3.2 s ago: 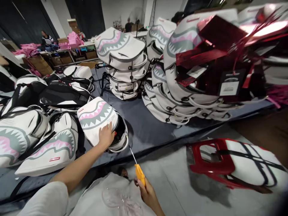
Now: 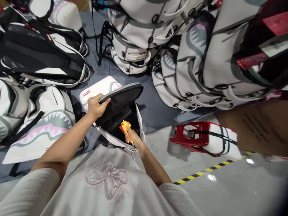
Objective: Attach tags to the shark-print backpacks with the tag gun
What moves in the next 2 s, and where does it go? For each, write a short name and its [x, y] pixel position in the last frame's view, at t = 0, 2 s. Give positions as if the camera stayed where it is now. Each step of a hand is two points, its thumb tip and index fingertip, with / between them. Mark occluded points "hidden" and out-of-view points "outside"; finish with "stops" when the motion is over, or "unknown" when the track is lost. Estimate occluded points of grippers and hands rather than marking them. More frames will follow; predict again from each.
yellow tag gun: [126, 129] [124, 114]
left hand: [109, 98]/[103, 103] [126, 144]/[127, 142]
right hand: [127, 124]/[127, 132] [121, 114]/[127, 110]

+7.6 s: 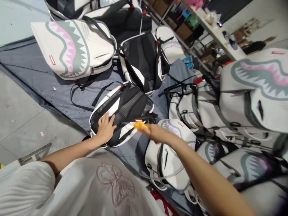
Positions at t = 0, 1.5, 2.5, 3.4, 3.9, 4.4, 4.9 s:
yellow tag gun: [140, 126] [144, 156] [126, 141] [125, 148] [124, 153] [108, 159] [107, 157]
white shark-print backpack: [122, 113] [125, 115] [127, 110] stops
left hand: [116, 128]/[116, 117] [124, 131]/[126, 126] [107, 110]/[107, 114] [106, 106]/[111, 112] [106, 106]/[110, 113] [108, 108]/[109, 115] [109, 134]/[121, 130]
right hand: [146, 120]/[148, 124] [142, 160]/[143, 163] [124, 144]/[128, 145] [122, 153]/[124, 155] [120, 156]/[121, 158] [105, 165]/[105, 166] [103, 161]/[105, 159]

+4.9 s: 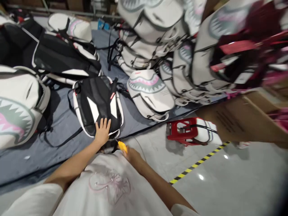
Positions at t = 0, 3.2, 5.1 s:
yellow tag gun: [122, 146] [133, 131] hidden
white shark-print backpack: [98, 107] [113, 113] [109, 102]
left hand: [107, 134]/[110, 122] [108, 97]/[106, 101] [122, 125]/[119, 125]
right hand: [122, 152]/[123, 150] [131, 128]/[129, 134] unknown

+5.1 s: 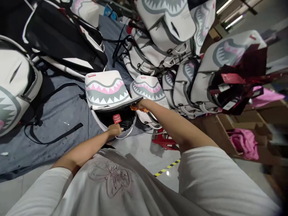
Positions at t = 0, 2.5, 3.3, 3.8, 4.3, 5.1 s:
yellow tag gun: hidden hidden hidden [134, 117] [131, 124] [122, 112]
white shark-print backpack: [109, 101] [167, 94] stops
white shark-print backpack: [65, 42] [65, 42] [75, 54] [106, 92] [116, 112] [116, 115]
left hand: [123, 129]/[119, 128] [203, 161]/[211, 153] [109, 80]/[103, 66] [103, 122]/[111, 115] [105, 124]/[94, 115] [89, 125]/[101, 127]

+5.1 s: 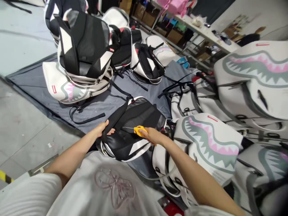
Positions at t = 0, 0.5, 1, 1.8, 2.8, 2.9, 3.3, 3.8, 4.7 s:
yellow tag gun: [140, 130] [143, 128] [172, 130] [185, 151] [131, 166] [129, 163] [130, 163] [131, 166] [113, 171]
white shark-print backpack: [133, 129] [134, 127] [137, 129] [140, 135] [138, 127] [139, 127] [139, 127] [140, 126] [139, 124]
left hand: [108, 119]/[114, 128] [118, 126]/[115, 121] [137, 153]/[140, 139] [134, 147]/[138, 141] [116, 123]/[115, 125] [116, 123]/[115, 125] [118, 120]/[117, 126] [114, 118]/[118, 124] [121, 125]/[122, 128]
right hand: [143, 124]/[145, 129] [145, 123]/[147, 125] [168, 129]/[173, 134] [181, 153]/[185, 158] [128, 170]/[130, 175] [126, 166]/[128, 170] [128, 166]/[130, 168] [130, 167]/[131, 168] [112, 174]/[113, 175]

